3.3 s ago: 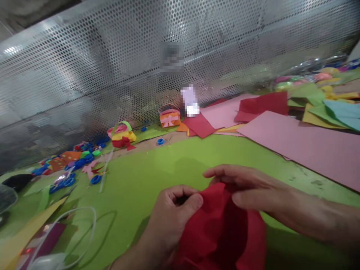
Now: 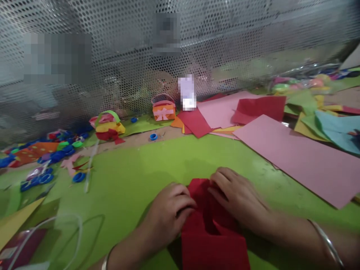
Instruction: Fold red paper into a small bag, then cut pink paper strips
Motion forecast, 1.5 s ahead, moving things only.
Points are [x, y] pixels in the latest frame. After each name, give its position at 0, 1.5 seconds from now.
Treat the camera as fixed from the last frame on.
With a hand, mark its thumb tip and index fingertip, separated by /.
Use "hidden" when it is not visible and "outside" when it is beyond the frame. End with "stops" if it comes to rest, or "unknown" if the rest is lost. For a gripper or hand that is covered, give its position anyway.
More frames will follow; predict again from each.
folded red paper bag: [211, 227] [210, 217]
left hand: [193, 206]/[199, 211] [201, 221]/[201, 212]

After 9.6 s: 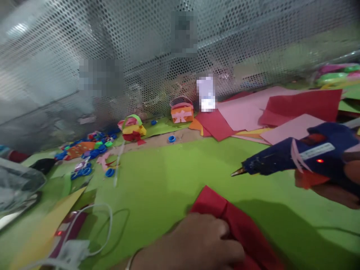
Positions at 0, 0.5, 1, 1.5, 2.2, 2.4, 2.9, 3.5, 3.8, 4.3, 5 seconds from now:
folded red paper bag: [236, 229] [232, 229] [228, 228] [228, 227] [226, 219] [223, 217] [236, 226] [235, 225] [235, 226] [230, 217] [225, 209]

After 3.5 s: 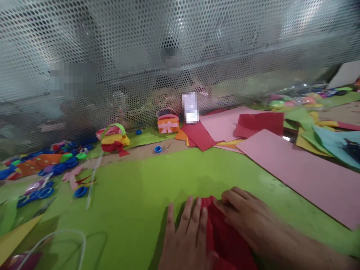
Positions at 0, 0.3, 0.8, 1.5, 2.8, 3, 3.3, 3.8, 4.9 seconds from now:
folded red paper bag: [224, 236] [224, 237] [219, 227] [215, 219] [212, 212] [213, 211] [215, 213] [211, 205] [205, 205]
left hand: [208, 247]/[209, 207] [210, 245]/[208, 203] [211, 223]/[187, 185] [206, 209]/[200, 219] [198, 200]/[202, 200] [198, 200]/[201, 198] [200, 205]/[201, 199] [196, 205]/[197, 193] [192, 202]/[186, 184]
right hand: [226, 212]/[219, 212] [230, 210]/[218, 200] [230, 202]/[237, 210] [213, 215]/[214, 210] [214, 211]/[208, 197] [216, 204]/[209, 199] [216, 202]/[216, 196] [215, 188]/[209, 187] [220, 180]/[209, 176]

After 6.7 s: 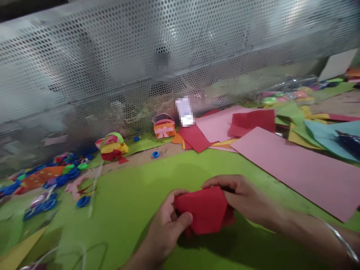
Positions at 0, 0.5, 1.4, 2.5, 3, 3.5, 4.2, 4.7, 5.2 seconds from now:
folded red paper bag: [205, 211] [202, 194] [206, 210] [218, 219] [207, 214] [209, 215] [208, 218] [210, 229] [209, 234]
left hand: [196, 211]/[187, 195] [173, 193]/[187, 193] [195, 210]/[194, 211] [198, 219]/[196, 209] [197, 210]/[200, 210] [201, 213]/[201, 209] [192, 202]/[196, 213] [202, 213]/[196, 221] [202, 211]/[198, 227]
right hand: [213, 195]/[202, 196] [208, 195]/[206, 187] [205, 207]/[204, 201] [214, 201]/[211, 204] [209, 216]/[204, 208] [203, 214]/[209, 211] [203, 210]/[210, 211] [205, 196]/[217, 207] [206, 200]/[204, 205]

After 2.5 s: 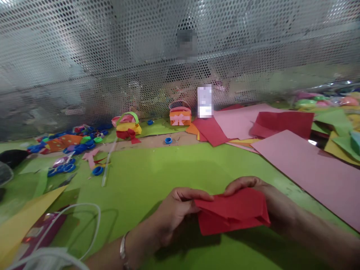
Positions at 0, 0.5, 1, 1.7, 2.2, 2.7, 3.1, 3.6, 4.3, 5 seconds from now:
folded red paper bag: [233, 211] [220, 204] [222, 206] [220, 208] [221, 218] [220, 222] [218, 210] [214, 199] [219, 207] [213, 201]
left hand: [212, 207]/[209, 197] [212, 198]/[212, 199] [216, 202]/[213, 199] [208, 190]/[207, 201] [215, 202]/[205, 209] [216, 200]/[206, 214] [209, 196]/[206, 203] [211, 197]/[205, 194] [199, 199]/[205, 196] [206, 197]/[185, 171]
right hand: [229, 194]/[225, 196] [223, 206]/[217, 198] [217, 203]/[221, 202] [216, 199]/[221, 202] [220, 187]/[229, 200] [221, 191]/[216, 196] [223, 182]/[214, 180] [218, 197]/[213, 190] [223, 197]/[214, 189] [233, 197]/[212, 185]

